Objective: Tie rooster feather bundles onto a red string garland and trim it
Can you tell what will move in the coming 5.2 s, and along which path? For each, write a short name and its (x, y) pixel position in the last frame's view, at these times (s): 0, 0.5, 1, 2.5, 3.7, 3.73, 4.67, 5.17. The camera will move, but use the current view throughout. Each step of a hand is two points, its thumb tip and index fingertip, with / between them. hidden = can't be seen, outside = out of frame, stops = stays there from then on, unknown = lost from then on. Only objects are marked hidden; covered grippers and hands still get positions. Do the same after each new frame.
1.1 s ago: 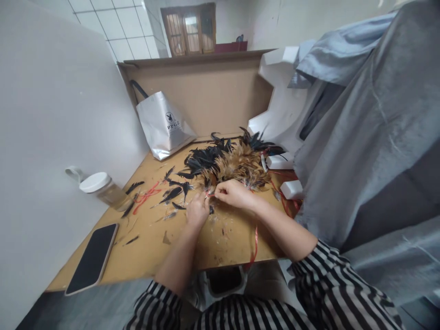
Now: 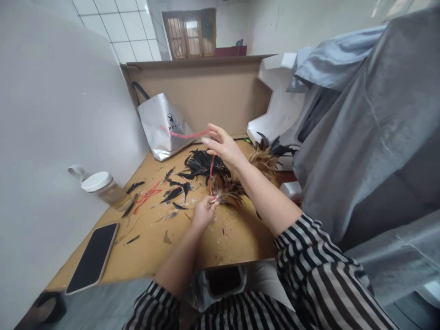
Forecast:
brown and black feather garland: (257, 167) (226, 146) (229, 145) (221, 147) (222, 147) (222, 147) (218, 149) (212, 149)
long red string: (203, 135) (208, 194) stops
left hand: (217, 203)/(216, 201) (210, 196)/(206, 195) (211, 196)/(209, 194) (208, 195)/(206, 192) (212, 196)/(214, 196) (212, 195)/(214, 196) (215, 196)/(215, 194) (209, 195)/(209, 196)
right hand: (204, 140)/(203, 130) (206, 193)/(210, 198) (210, 192)/(212, 197) (208, 194)/(210, 200) (214, 194)/(214, 196) (214, 194)/(213, 196) (212, 192)/(215, 198) (212, 196)/(213, 203)

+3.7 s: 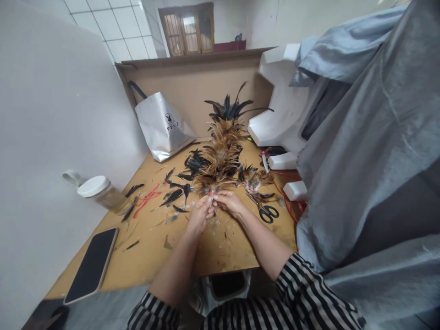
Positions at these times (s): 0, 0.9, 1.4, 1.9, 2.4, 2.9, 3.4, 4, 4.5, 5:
brown and black feather garland: (222, 147) (218, 149) (211, 149) (207, 150) (208, 150) (207, 152) (211, 151) stops
long red string: (211, 195) (212, 196) (210, 196) (262, 227) (260, 233) (251, 270) stops
small brown feather bundle: (252, 180) (252, 180) (252, 180) (252, 180) (248, 177) (226, 177) (215, 186) stops
right hand: (214, 196)/(214, 198) (213, 195)/(216, 200) (213, 199)/(214, 206) (252, 194)/(258, 202) (246, 184)/(250, 184) (223, 186)/(226, 186) (213, 195)/(215, 195) stops

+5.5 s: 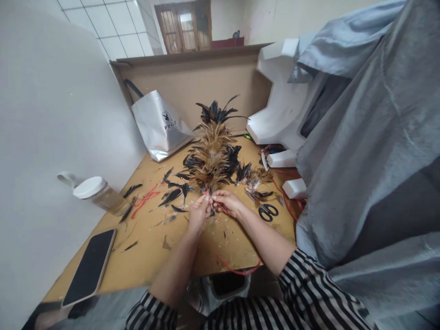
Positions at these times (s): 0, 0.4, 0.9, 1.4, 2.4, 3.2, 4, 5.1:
brown and black feather garland: (213, 148) (214, 148) (213, 148) (216, 149) (217, 148) (222, 149) (221, 134) (216, 143)
long red string: (247, 271) (248, 271) (249, 270) (249, 272) (249, 272) (246, 278) (258, 256) (241, 241)
left hand: (209, 196)/(212, 199) (211, 197)/(213, 198) (211, 197)/(213, 198) (213, 198)/(214, 198) (214, 202)/(214, 197) (212, 201)/(211, 189) (215, 198)/(211, 194) (214, 199)/(212, 202)

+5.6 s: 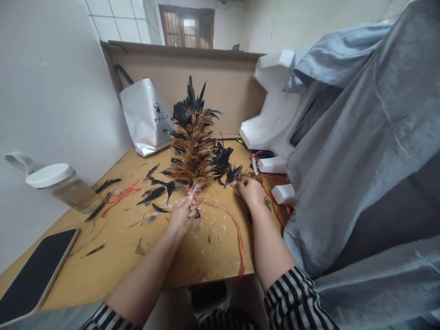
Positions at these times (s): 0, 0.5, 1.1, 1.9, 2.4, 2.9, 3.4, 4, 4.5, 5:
brown and black feather garland: (192, 140) (189, 144) (197, 143) (203, 146) (198, 142) (205, 140) (214, 141) (217, 143) (209, 145) (215, 147)
long red string: (238, 229) (235, 234) (238, 243) (239, 259) (237, 255) (238, 255) (238, 257) (237, 257) stops
small brown feather bundle: (246, 179) (242, 177) (217, 184) (206, 190) (201, 190) (204, 190) (204, 187) (204, 186) hidden hidden
right hand: (240, 183)/(241, 186) (242, 183)/(242, 185) (213, 186)/(218, 189) (201, 193)/(204, 202) (198, 199)/(199, 200) (197, 202)/(199, 200) (200, 194)/(203, 197) (200, 192)/(204, 198) (196, 198)/(201, 197) (196, 197)/(201, 203)

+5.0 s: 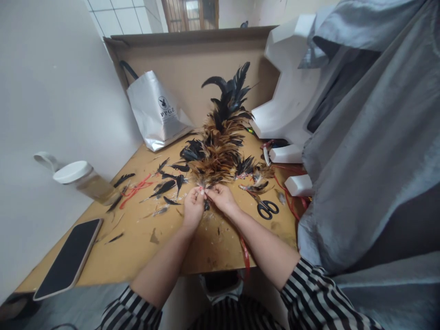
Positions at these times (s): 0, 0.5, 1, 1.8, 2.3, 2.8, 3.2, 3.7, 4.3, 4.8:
brown and black feather garland: (222, 138) (232, 139) (233, 131) (223, 134) (233, 131) (225, 130) (226, 134) (232, 123) (220, 129) (213, 133)
long red string: (245, 249) (241, 246) (240, 243) (235, 237) (230, 243) (229, 242) (229, 241) (231, 240) (232, 241) (243, 226)
left hand: (205, 191)/(204, 191) (204, 191)/(206, 186) (209, 192)/(210, 186) (210, 193)/(209, 187) (208, 193)/(208, 184) (210, 192)/(214, 185) (208, 193)/(205, 181) (210, 193)/(210, 184) (206, 189)/(207, 190) (205, 190)/(203, 193)
right hand: (205, 190)/(210, 195) (204, 186)/(209, 193) (209, 185)/(216, 191) (206, 188)/(211, 195) (208, 186)/(208, 185) unknown

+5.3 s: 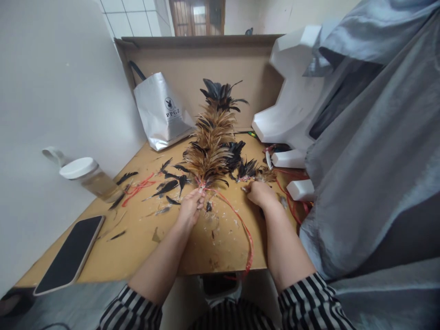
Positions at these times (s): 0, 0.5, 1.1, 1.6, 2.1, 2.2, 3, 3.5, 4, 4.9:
brown and black feather garland: (212, 138) (212, 140) (227, 138) (224, 139) (221, 139) (214, 137) (233, 137) (238, 148) (267, 169) (254, 152)
long red string: (245, 227) (245, 229) (247, 248) (245, 248) (244, 247) (242, 243) (249, 255) (254, 263) (221, 192) (209, 184)
small dark brown feather bundle: (253, 190) (234, 185) (218, 188) (217, 185) (215, 183) (212, 185) hidden hidden hidden hidden
right hand: (250, 193)/(250, 191) (229, 185)/(224, 184) (212, 191)/(209, 191) (210, 192)/(210, 195) (219, 188)/(212, 184) (220, 188)/(216, 186) unknown

